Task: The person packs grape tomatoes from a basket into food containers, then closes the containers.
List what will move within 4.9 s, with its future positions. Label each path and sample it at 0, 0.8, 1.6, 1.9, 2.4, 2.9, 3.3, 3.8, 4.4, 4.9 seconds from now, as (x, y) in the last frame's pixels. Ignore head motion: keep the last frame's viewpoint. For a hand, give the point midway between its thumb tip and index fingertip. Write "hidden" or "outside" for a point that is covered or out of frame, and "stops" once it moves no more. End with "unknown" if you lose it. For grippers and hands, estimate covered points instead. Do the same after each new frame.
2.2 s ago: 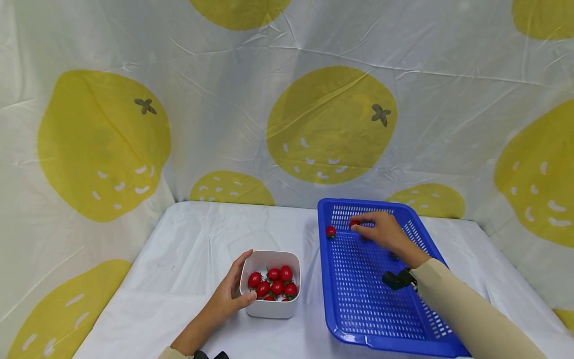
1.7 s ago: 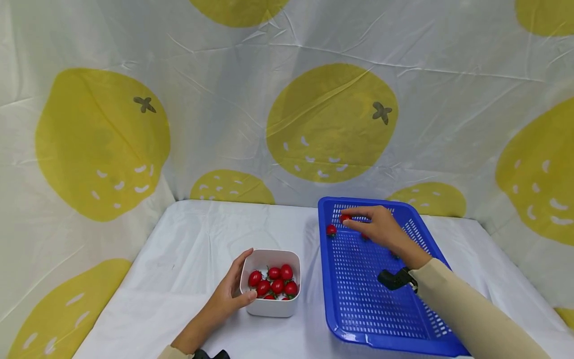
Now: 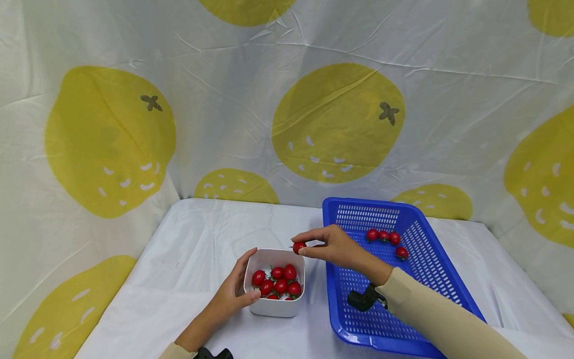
red grape tomato: (299, 247) (290, 255) (289, 259) (284, 292) stops
right hand: (302, 248) (292, 255) (292, 259) (292, 259) (292, 259) (292, 256) (294, 250) (307, 239) (327, 226) (340, 218)

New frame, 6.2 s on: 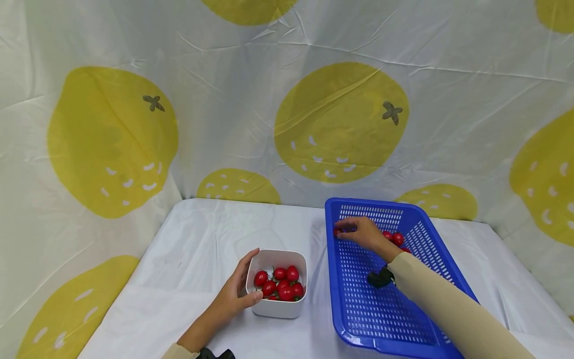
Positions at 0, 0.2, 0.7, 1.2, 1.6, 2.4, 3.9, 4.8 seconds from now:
red grape tomato: (338, 233) (338, 235) (338, 236) (338, 237) (341, 233) (342, 229) (334, 227) (314, 244)
right hand: (344, 232) (344, 236) (343, 238) (344, 238) (346, 235) (347, 231) (338, 229) (317, 246)

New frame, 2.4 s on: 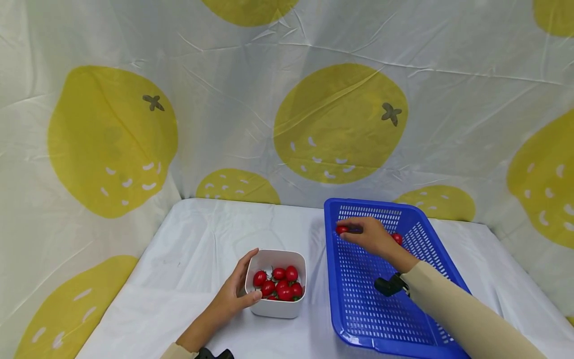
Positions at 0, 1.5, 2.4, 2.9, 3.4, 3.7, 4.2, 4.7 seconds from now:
red grape tomato: (342, 229) (333, 228) (313, 244) (304, 250) (300, 254) (299, 255) (298, 260) (295, 283)
right hand: (346, 231) (338, 230) (316, 246) (307, 251) (302, 256) stops

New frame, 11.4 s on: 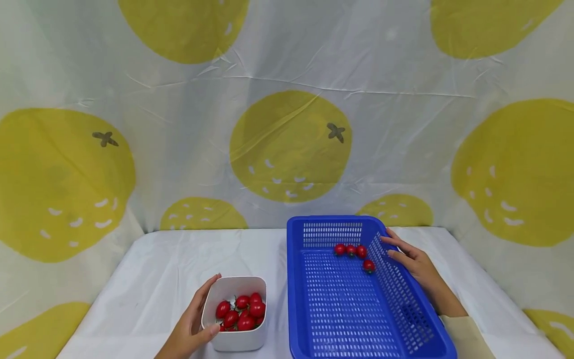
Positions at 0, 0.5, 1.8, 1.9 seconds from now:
left hand: (222, 298) (226, 290) (314, 232) (321, 231)

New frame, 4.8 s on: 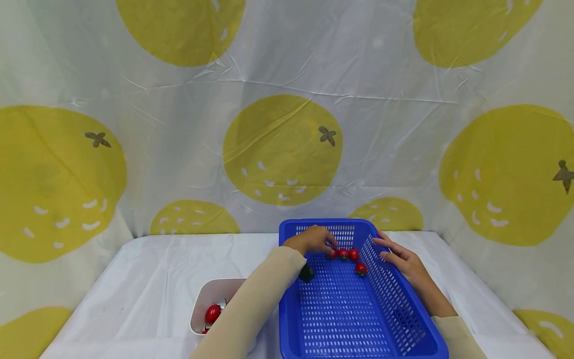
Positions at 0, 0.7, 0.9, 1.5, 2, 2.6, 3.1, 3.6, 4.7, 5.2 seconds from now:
red grape tomato: (332, 253) (332, 256) (331, 258) (328, 259) (332, 257) (340, 251) (335, 248) (321, 242) (258, 253) (232, 273)
left hand: (343, 253) (340, 258) (339, 260) (336, 265) (341, 261) (350, 254) (344, 251) (332, 247) (267, 258) (240, 279)

